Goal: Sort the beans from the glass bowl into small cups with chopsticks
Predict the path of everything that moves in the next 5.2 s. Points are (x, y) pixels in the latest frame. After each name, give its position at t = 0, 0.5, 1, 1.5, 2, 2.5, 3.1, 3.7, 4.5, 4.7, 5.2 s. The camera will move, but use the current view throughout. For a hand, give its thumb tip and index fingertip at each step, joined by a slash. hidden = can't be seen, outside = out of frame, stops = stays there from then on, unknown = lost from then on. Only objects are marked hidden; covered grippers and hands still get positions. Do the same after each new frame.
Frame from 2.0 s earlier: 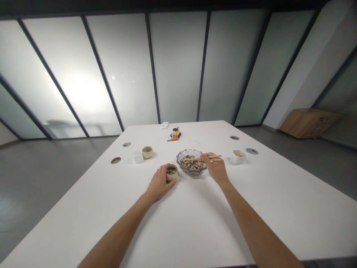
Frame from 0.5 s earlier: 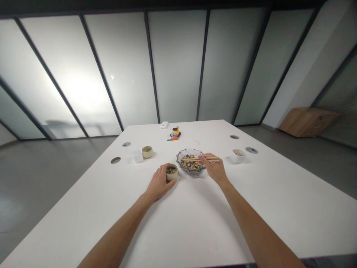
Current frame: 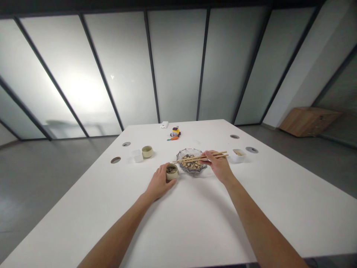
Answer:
pair of wooden chopsticks: (202, 157) (202, 158) (204, 157) (207, 155) (203, 158) (205, 157) (209, 154) (208, 158) (207, 156) (210, 154) (214, 154)
right hand: (206, 150)/(204, 155) (200, 154)/(199, 157) (202, 151)/(202, 155) (205, 150)/(203, 154) (199, 155)/(198, 159) (202, 153)/(201, 157) (207, 149)/(204, 154) (204, 154)/(203, 158) (204, 153)/(205, 157) (209, 149)/(208, 153) (214, 146)/(211, 154)

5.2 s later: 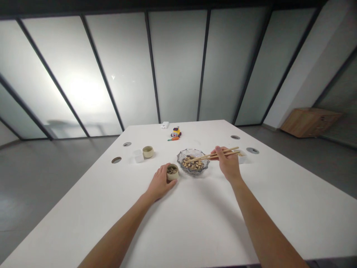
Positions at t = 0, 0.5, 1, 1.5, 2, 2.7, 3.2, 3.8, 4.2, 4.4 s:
pair of wooden chopsticks: (215, 155) (210, 156) (209, 156) (208, 157) (203, 158) (203, 159) (208, 156) (206, 157) (203, 160) (203, 160)
right hand: (215, 146)/(212, 154) (207, 152)/(206, 156) (207, 151)/(205, 155) (208, 151)/(206, 155) (208, 150)/(205, 156) (201, 156)/(199, 160) (209, 150)/(206, 155) (206, 152)/(205, 156) (200, 158)/(199, 161) (202, 157)/(200, 161)

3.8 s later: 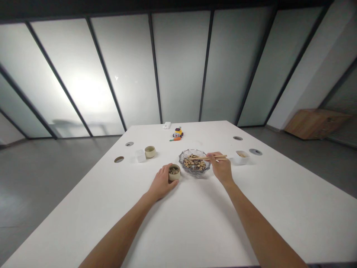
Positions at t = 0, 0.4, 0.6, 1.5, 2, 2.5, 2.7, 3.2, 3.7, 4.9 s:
right hand: (208, 152)/(206, 157) (202, 158)/(201, 162) (203, 158)/(202, 161) (217, 149)/(215, 155) (204, 155)/(203, 159) (205, 155)/(203, 161) (205, 156)/(203, 161) (210, 150)/(207, 156) (200, 158)/(199, 162) (205, 157)/(204, 160)

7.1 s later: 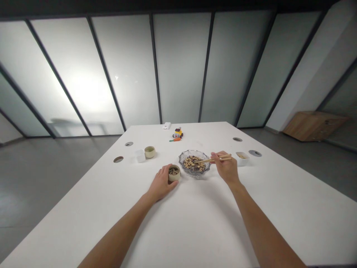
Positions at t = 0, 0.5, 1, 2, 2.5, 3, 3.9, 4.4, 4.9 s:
pair of wooden chopsticks: (213, 159) (209, 158) (216, 158) (203, 161) (215, 163) (218, 165) stops
right hand: (212, 153)/(211, 161) (214, 150)/(211, 158) (216, 151)/(214, 157) (207, 153)/(204, 160) (210, 160)/(210, 164) (214, 160)/(212, 164) stops

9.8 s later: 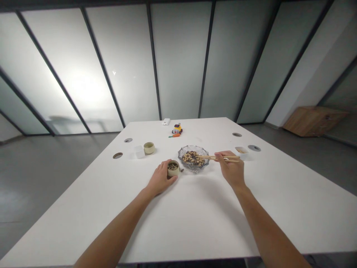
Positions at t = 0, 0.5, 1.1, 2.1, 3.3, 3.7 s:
pair of wooden chopsticks: (219, 158) (215, 159) (217, 158) (203, 170) (211, 162) (216, 159)
right hand: (215, 152)/(214, 157) (209, 157)/(207, 160) (215, 153)/(211, 156) (198, 167)/(199, 172) (207, 159)/(207, 163) (216, 153)/(212, 158)

